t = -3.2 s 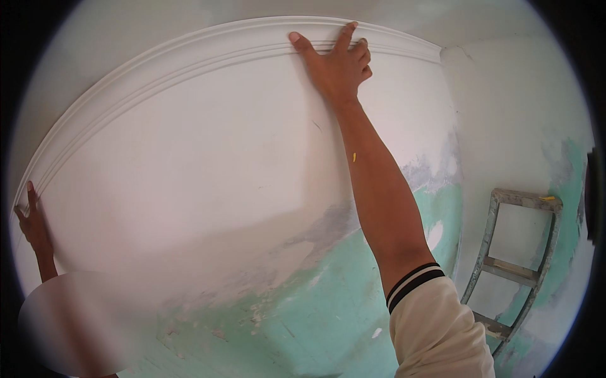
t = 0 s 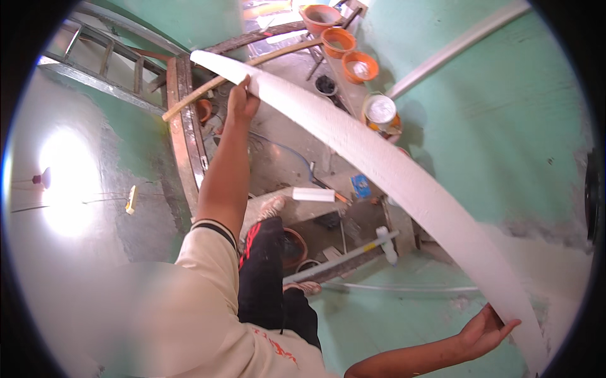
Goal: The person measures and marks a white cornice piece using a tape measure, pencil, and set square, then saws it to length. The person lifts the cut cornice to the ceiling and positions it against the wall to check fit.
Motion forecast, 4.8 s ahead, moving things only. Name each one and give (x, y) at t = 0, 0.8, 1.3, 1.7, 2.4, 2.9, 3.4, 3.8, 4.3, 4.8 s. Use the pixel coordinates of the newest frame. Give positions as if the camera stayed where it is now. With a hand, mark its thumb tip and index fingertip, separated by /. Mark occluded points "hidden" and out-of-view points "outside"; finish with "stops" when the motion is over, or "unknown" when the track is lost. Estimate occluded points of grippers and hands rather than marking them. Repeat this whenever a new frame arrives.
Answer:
long white cornice piece: (379, 161) (273, 157) (273, 175) (279, 192) (285, 190) (298, 209) (298, 209) (285, 182) stops
short white cornice offcut: (313, 195) (313, 195) (313, 195) (313, 195) (321, 197) (337, 194) (339, 189) stops
left hand: (247, 76)/(255, 73) (241, 113)/(240, 115) (242, 117)/(243, 119) (241, 116)/(240, 118) (312, 203)/(321, 192) (328, 193)/(343, 190) (331, 190)/(345, 187) (302, 213)/(311, 204) (255, 255)/(248, 233) (257, 252)/(250, 236)
right hand: (521, 320)/(519, 304) (355, 252)/(352, 252) (332, 254)/(328, 252) (326, 235)/(324, 234) (317, 229)/(313, 228) (319, 225)/(315, 223) (320, 223)/(315, 222) (315, 227)/(310, 226) (289, 320)/(296, 320) (293, 320)/(294, 322)

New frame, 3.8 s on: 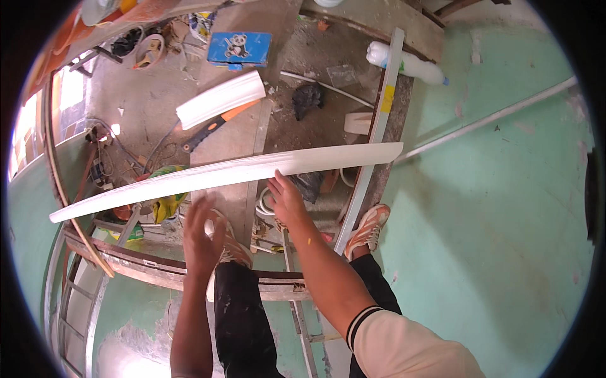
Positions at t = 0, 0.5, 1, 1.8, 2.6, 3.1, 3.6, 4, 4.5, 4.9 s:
left hand: (221, 224)/(209, 200) (261, 317)/(231, 297) (260, 310)/(235, 299) (341, 269)/(336, 248) (184, 326)/(167, 271) (215, 327)/(186, 250) (271, 312)/(250, 261) (297, 286)/(285, 252) (313, 242)/(305, 220) (323, 236)/(317, 216)
right hand: (278, 173)/(276, 173) (382, 305)/(391, 283) (387, 299)/(390, 294) (323, 51)/(321, 55) outside outside outside outside outside outside

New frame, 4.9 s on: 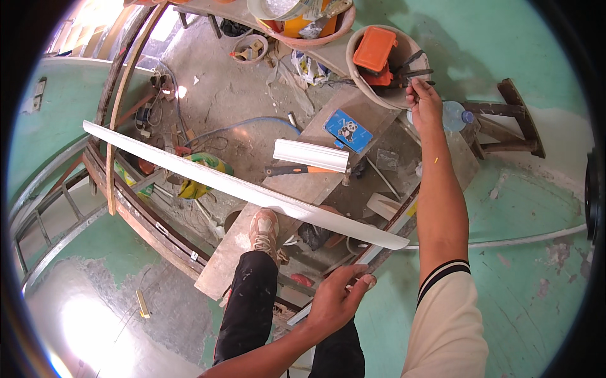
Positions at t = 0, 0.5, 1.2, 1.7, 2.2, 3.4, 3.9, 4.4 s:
left hand: (369, 279)/(364, 269) (352, 257)/(358, 252) (276, 245)/(292, 258) (294, 254)/(310, 262) (302, 263)/(314, 275) (279, 260)/(291, 275) (294, 256)/(307, 272) (215, 225)/(228, 237)
right hand: (414, 79)/(416, 80) (415, 87)/(415, 89) (354, 265)/(348, 266) (391, 312)/(390, 297) (321, 207)/(320, 206) (378, 191)/(373, 186) unknown

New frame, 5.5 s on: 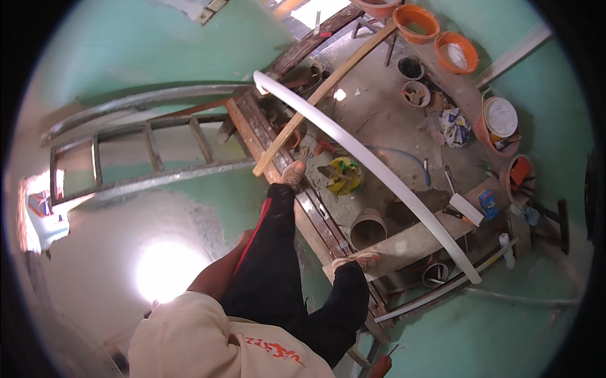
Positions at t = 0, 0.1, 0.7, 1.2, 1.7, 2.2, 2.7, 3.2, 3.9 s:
pencil: (392, 351) (390, 341) (363, 251) (346, 233) (344, 95) (338, 31) (325, 34) (290, 53) (185, 141)
metal set square with red handle: (317, 26) (317, 26) (317, 26) (317, 26) (317, 26) (330, 18) (319, 19) (265, 56) (226, 100)
left hand: (264, 235)/(263, 233) (251, 219)/(251, 218) (224, 192)/(227, 197) (198, 126)/(200, 135) (198, 136)/(197, 138) (206, 159)/(204, 161) (210, 144)/(208, 147) (207, 97)/(207, 99) (224, 106)/(228, 118)
right hand: (378, 354)/(376, 354) (362, 351)/(358, 351) (348, 255)/(345, 259) (331, 233)/(333, 240) (321, 53)/(327, 52) (341, 33)/(342, 30) (329, 34)/(332, 33) (278, 70)/(278, 63) (196, 150)/(201, 141)

